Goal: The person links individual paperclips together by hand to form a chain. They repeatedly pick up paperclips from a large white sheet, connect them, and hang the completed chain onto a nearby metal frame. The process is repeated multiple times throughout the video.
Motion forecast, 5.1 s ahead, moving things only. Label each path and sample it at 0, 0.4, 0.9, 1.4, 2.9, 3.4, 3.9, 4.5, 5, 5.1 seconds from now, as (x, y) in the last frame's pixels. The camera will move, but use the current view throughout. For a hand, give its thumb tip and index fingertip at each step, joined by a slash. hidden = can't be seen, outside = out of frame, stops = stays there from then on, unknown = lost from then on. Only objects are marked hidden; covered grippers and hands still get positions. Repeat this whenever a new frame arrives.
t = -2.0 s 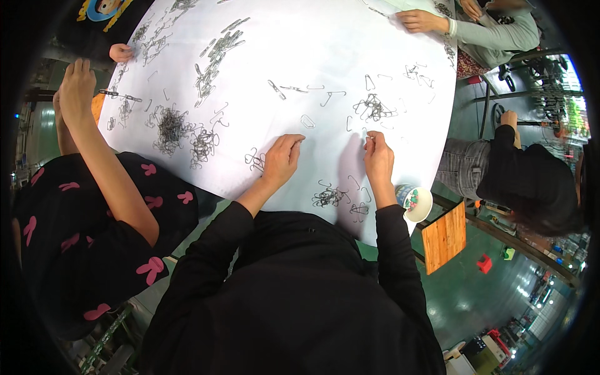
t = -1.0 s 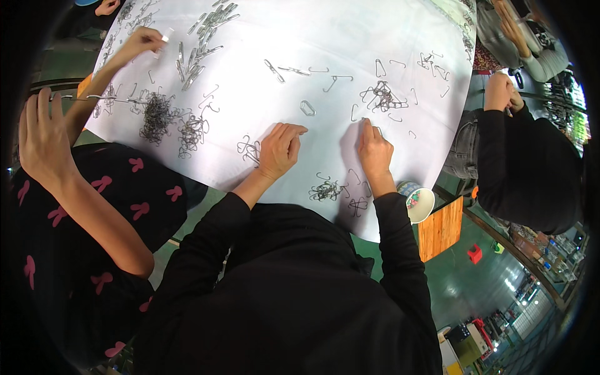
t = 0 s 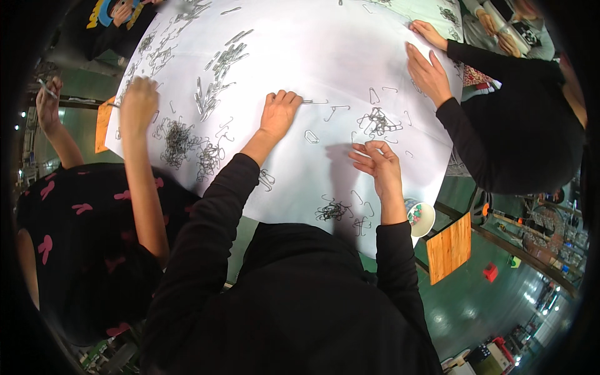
chain of metal clips and hooks: (304, 101) (333, 125) (345, 141) (325, 154) (272, 109) (274, 100) (277, 85) (294, 74) (300, 127) (303, 138)
flat oblong metal clip: (282, 104) (282, 104) (282, 104) (291, 106) (268, 102) (272, 99) hidden hidden hidden hidden
bent wire hook: (362, 145) (350, 120) (349, 125) (326, 143) hidden hidden hidden hidden hidden hidden
bent wire hook: (321, 102) (321, 102) (321, 102) (321, 102) (307, 102) (277, 87) (280, 73) (319, 64) (320, 109) (317, 120)
left hand: (293, 106)/(298, 101) (329, 130)/(328, 126) (320, 130)/(314, 124) (288, 112)/(282, 108) (271, 107)/(268, 104) (275, 109)/(271, 105) (279, 98)/(278, 86) (271, 63)/(268, 48) (281, 104)/(280, 98) (279, 103)/(278, 101)
right hand: (370, 143)/(367, 145) (351, 124)/(347, 122) (352, 124)/(351, 124) (327, 145)/(326, 145) (310, 108)/(315, 106) (282, 95)/(281, 93) (291, 77)/(290, 74) (324, 65)/(324, 67) (325, 114)/(327, 111) (324, 121)/(322, 117)

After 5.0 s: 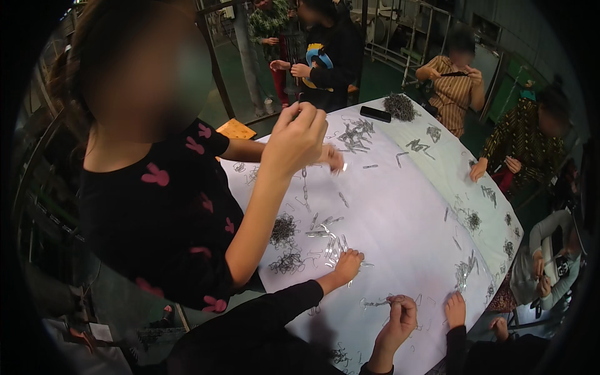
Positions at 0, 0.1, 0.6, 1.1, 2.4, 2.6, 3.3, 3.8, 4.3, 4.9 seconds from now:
chain of metal clips and hooks: (379, 303) (375, 308) (377, 305) (388, 298) (409, 297) (392, 310) (396, 302) (412, 303) (427, 300) (410, 306)
flat oblong metal clip: hidden hidden (392, 283) (395, 284) (409, 295) (398, 307) (402, 299) hidden hidden hidden
flat oblong metal clip: hidden hidden hidden hidden hidden hidden (420, 252) (444, 273) (438, 274) (441, 281)
bent wire hook: (395, 300) (389, 304) (379, 300) hidden hidden hidden hidden hidden hidden hidden
bent wire hook: hidden hidden hidden (406, 293) (423, 292) (421, 303) (420, 296) (420, 289) hidden hidden
bent wire hook: hidden hidden hidden hidden hidden hidden hidden hidden (427, 322) (464, 293)
left hand: (358, 265)/(360, 260) (358, 263)/(358, 261) (395, 284)/(393, 280) (392, 291)/(394, 283) (396, 300)/(404, 294) (385, 270)/(389, 265) (421, 257)/(419, 253) (439, 283)/(439, 273) (434, 281)/(437, 273) (432, 289)/(433, 284)
right hand: (395, 303)/(396, 303) (391, 307)/(392, 304) (378, 305)/(378, 304) (405, 297)/(408, 293) (413, 301)/(415, 299) (412, 309)/(415, 306) (411, 301)/(415, 298) (414, 296)/(420, 290) (427, 322)/(428, 324) (466, 298)/(465, 289)

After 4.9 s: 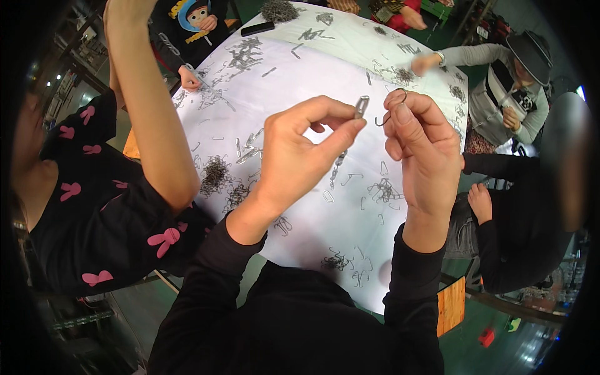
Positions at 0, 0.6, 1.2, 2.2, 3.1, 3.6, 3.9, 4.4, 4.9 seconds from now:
chain of metal clips and hooks: (341, 157) (333, 142) (343, 152) (344, 131) (325, 88) (305, 99) (320, 108) (379, 135) (359, 143)
flat oblong metal clip: (359, 112) (351, 116) (357, 127) hidden hidden hidden hidden hidden hidden
flat oblong metal clip: hidden hidden hidden (374, 30) (361, 8) (336, 4) (356, 6) (439, 62) (402, 90)
bent wire hook: (392, 106) (390, 73) (393, 88) (364, 90) hidden hidden hidden hidden hidden
bent wire hook: hidden hidden hidden hidden hidden outside outside outside (477, 24)
left hand: (354, 126)/(352, 119) (296, 149)/(293, 150) (305, 181)/(299, 179) (387, 31)/(371, 21) (362, 18)/(349, 12) (339, 17)/(327, 11) (359, 28)/(341, 16) (299, 171)/(297, 171) (305, 169)/(304, 167)
right hand: (396, 109)/(391, 101) (408, 87)/(390, 74) (407, 99)/(388, 86) (371, 90)/(374, 83) (378, 155)/(379, 158) outside outside (526, 14)/outside (493, 27)/(456, 5)

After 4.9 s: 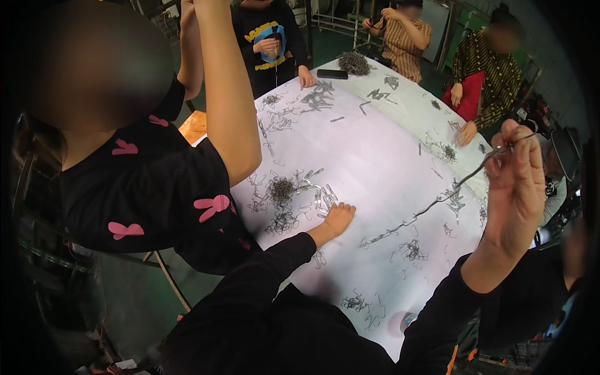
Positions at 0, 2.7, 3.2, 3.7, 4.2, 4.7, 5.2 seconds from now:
chain of metal clips and hooks: (448, 195) outside outside outside outside hidden hidden
flat oblong metal clip: hidden hidden (92, 361) (105, 361) (108, 372) hidden hidden
bent wire hook: hidden (371, 234) (211, 353) (98, 364) (96, 371) hidden hidden
right hand: (524, 145)/(511, 130) (374, 238)/(374, 237) (216, 352)/(207, 350) (92, 361)/(95, 360) (95, 369)/(93, 368) unknown

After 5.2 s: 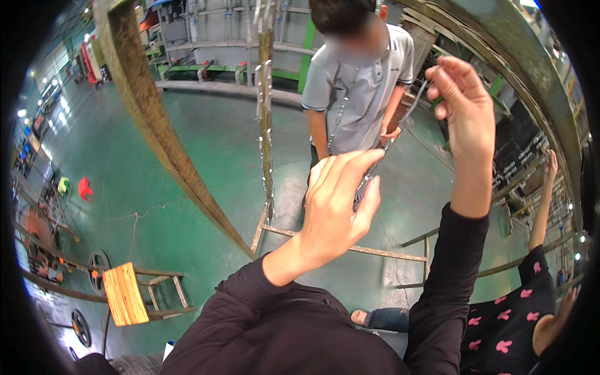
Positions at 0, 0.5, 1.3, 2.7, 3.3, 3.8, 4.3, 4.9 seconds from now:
chain of metal clips and hooks: (394, 136) (387, 81) hidden hidden hidden hidden hidden hidden
flat oblong metal clip: (413, 103) (411, 26) hidden hidden hidden hidden hidden hidden
bent wire hook: (435, 69) outside hidden hidden hidden hidden hidden hidden
left hand: (369, 180)/(378, 153) (310, 237)/(314, 224) (309, 279)/(315, 271) (301, 307)/(311, 303) (279, 303)/(290, 298) (224, 273)/(228, 267) (223, 248)/(226, 246) (171, 192)/(171, 195)
right hand: (440, 72)/(436, 61) outside (429, 14)/(422, 9) (313, 344)/(314, 342) (304, 341)/(304, 339) (288, 339)/(287, 338) (280, 309)/(280, 309) (218, 265)/(218, 264)

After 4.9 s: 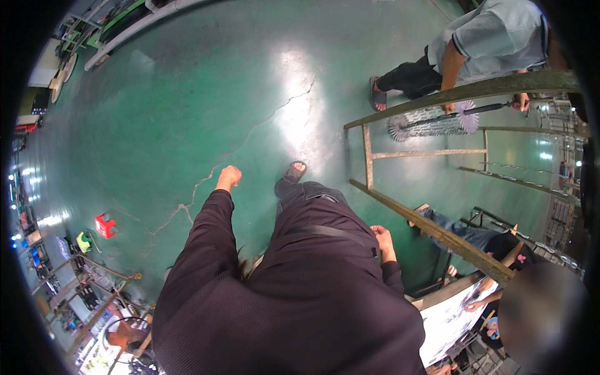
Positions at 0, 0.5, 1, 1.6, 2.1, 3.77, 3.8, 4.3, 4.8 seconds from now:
left hand: (239, 173)/(240, 176) (270, 161)/(273, 163) (264, 154)/(262, 155) (316, 191)/(314, 188) (354, 219)/(351, 213) (409, 314)/(405, 321) (410, 313)/(405, 320) (441, 309)/(440, 316) (444, 304)/(442, 309)
right hand: (370, 231)/(369, 230) (355, 211)/(354, 210) (353, 223)/(352, 221) (358, 265)/(355, 264) (349, 271)/(349, 270) (394, 325)/(392, 326) (393, 325)/(391, 326) (397, 327)/(395, 328) (397, 322)/(394, 323)

